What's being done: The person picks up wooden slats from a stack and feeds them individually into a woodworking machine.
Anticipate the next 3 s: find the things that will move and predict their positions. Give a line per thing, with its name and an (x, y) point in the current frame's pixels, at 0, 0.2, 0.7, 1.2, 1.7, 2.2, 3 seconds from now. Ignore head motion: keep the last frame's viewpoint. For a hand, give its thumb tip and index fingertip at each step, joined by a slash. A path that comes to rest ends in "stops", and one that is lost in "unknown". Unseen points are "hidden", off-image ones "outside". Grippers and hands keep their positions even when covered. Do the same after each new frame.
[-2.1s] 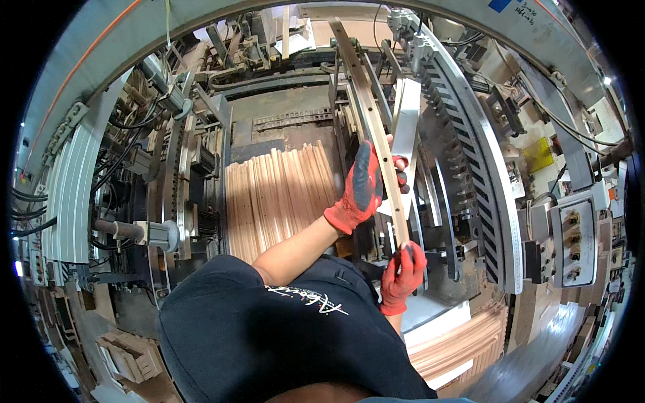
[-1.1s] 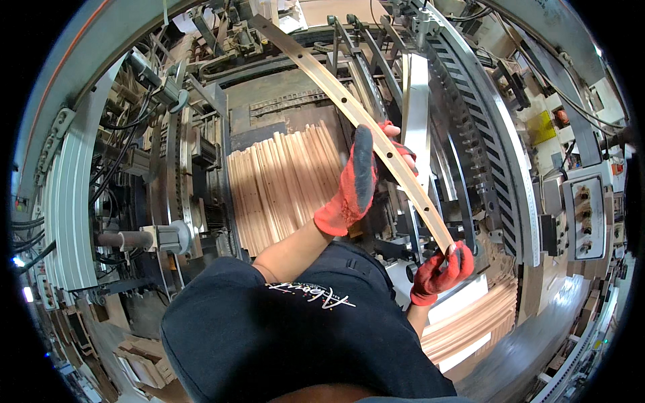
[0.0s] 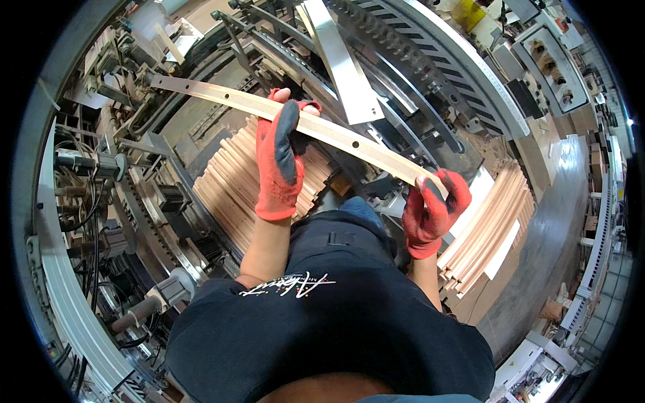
long wooden slat: (277, 111) (273, 110) (273, 111) (273, 91) (231, 187) (237, 200) hidden
left hand: (284, 110)/(286, 93) (283, 109)/(283, 91) (285, 110)/(284, 92) (317, 123)/(316, 118) (268, 211)/(267, 213) (274, 229)/(271, 231) (286, 219)/(275, 218)
right hand: (413, 184)/(420, 181) (415, 183)/(437, 161) (417, 187)/(444, 166) (375, 176)/(389, 150) (403, 167)/(410, 165) (409, 170)/(413, 168) (400, 169)/(406, 168)

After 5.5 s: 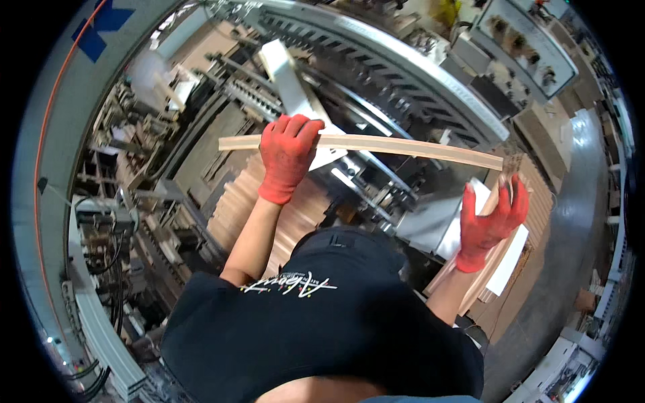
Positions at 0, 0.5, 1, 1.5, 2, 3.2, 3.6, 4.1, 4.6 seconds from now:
long wooden slat: (363, 143) (324, 138) (312, 90) (304, 91) (309, 96) hidden hidden hidden hidden
white board jig with blocks: (297, 99) (297, 99) (293, 99) (289, 101) (295, 98) (323, 70) (333, 76) (340, 80) (328, 73)
left hand: (315, 135)/(320, 129) (294, 111)/(272, 89) (308, 112)/(279, 101) (304, 111)/(276, 102) (308, 107)/(280, 98) (324, 69)/(306, 65) (317, 65)/(293, 74) (313, 63)/(300, 77) (291, 67)/(294, 69)
right hand: (475, 186)/(498, 179) (405, 200)/(407, 181) (339, 140)/(343, 131) (328, 139)/(332, 133) (336, 161)/(348, 152) (379, 105)/(383, 111) (384, 107)/(387, 105) (389, 119)/(394, 117) (391, 111)/(391, 108)

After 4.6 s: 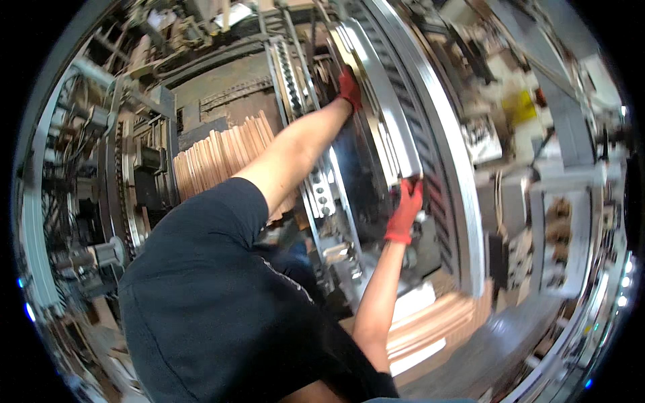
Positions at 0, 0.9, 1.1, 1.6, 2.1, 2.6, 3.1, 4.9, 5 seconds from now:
left hand: (346, 64)/(348, 67) (355, 69)/(349, 67) (355, 79)/(354, 82) (360, 73)/(351, 84) (360, 71)/(351, 83) (355, 73)/(347, 83) (365, 76)/(354, 84) (394, 107)/(358, 97) (394, 107)/(359, 95)
right hand: (405, 182)/(407, 177) (413, 175)/(413, 176) (405, 181)/(403, 179) (393, 194)/(406, 188) (338, 211)/(347, 200) (345, 199)/(349, 190) (359, 191)/(363, 185) (400, 179)/(406, 175) (404, 173)/(404, 176)

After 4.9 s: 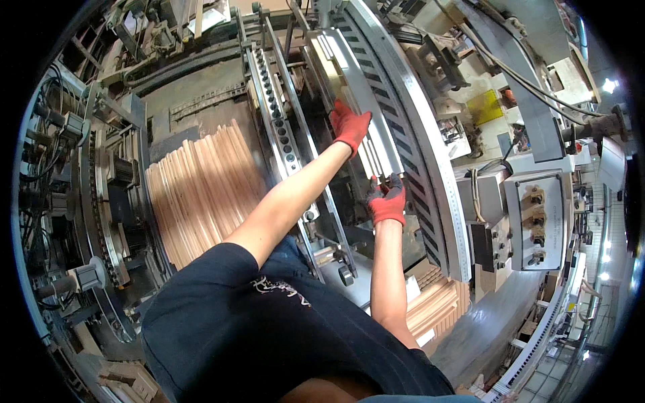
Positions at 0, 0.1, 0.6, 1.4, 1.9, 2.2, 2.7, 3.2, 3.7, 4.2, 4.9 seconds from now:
long wooden slat: hidden hidden hidden (326, 118) (341, 116) (328, 152) (272, 152) (207, 155) (144, 163) (144, 192) (169, 175)
white board jig with blocks: (358, 103) (355, 103) (310, 108) (302, 109) (302, 108) (277, 114) (282, 115) stops
left hand: (370, 112)/(334, 104) (370, 112)/(335, 102) (330, 130)/(317, 102) (297, 128)/(284, 103) (282, 158)/(270, 132) (267, 180)/(259, 168) (262, 200)/(249, 173) (221, 212)/(207, 189) (239, 206)/(235, 188) (220, 218)/(215, 203) (199, 200)/(193, 193)
right hand: (377, 179)/(383, 176) (382, 174)/(381, 176) (302, 189)/(297, 190) (333, 160)/(339, 153) (339, 174)/(348, 163) (315, 165)/(311, 165) (190, 222)/(188, 208) (179, 220)/(174, 197) (247, 237)/(234, 214) (246, 256)/(231, 242) (250, 254)/(242, 238)

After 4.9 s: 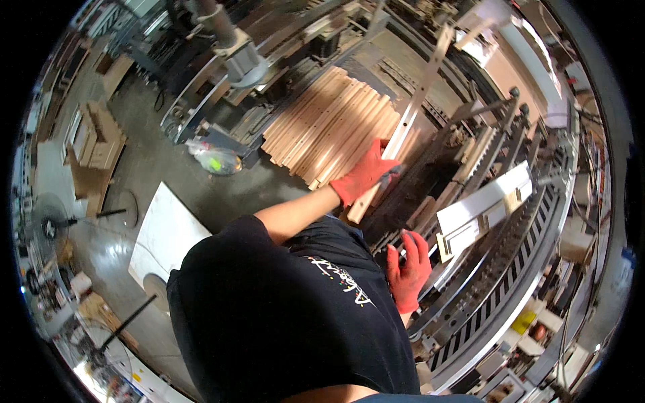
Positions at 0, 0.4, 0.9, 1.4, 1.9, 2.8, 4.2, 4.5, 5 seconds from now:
long wooden slat: (404, 125) (319, 114) (311, 120) (311, 122) hidden hidden hidden hidden hidden
white board jig with blocks: (488, 210) (488, 210) (488, 210) (488, 210) (488, 210) (488, 206) (482, 187) (485, 193) (478, 192)
left hand: (393, 164)/(390, 152) (313, 139)/(306, 130) (298, 137)/(294, 135) (322, 143)/(317, 130) (433, 186)/(457, 178) (468, 231)/(486, 210) (453, 218)/(470, 202) (460, 227)/(478, 210) (418, 333)/(436, 341)
right hand: (391, 245)/(404, 233) (393, 272)/(400, 264) (392, 283)/(393, 278) (392, 284)/(393, 279) (386, 282)/(390, 275) (397, 330)/(405, 332) (313, 391)/(313, 385) outside (431, 394)/(435, 394)

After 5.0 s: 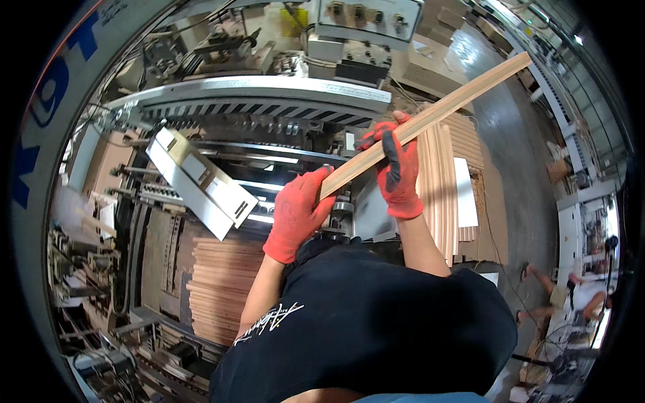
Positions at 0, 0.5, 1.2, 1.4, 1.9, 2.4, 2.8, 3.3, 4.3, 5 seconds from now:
long wooden slat: (418, 123) (377, 161) (286, 185) (234, 191) (212, 165) (205, 166) (204, 161) (207, 165) (225, 136) hidden
white board jig with blocks: (200, 179) (200, 179) (200, 179) (200, 179) (195, 183) (192, 183) (192, 180) (193, 182) (214, 156) (214, 139)
left hand: (331, 196)/(327, 170) (276, 212)/(266, 194) (213, 188)/(181, 183) (193, 188)/(163, 193) (228, 193)/(205, 193) (222, 197)/(208, 192) (223, 193)/(209, 189) (206, 204)/(195, 210) (229, 170)/(217, 172) (215, 147)/(201, 160)
right hand: (391, 132)/(394, 114) (483, 120)/(468, 105) (401, 178)/(401, 171) (343, 213)/(339, 200) (267, 201)/(265, 189) (242, 201)/(245, 196) (233, 187)/(237, 183) (248, 207)/(254, 197) (277, 155)/(277, 158) (282, 151)/(282, 153)

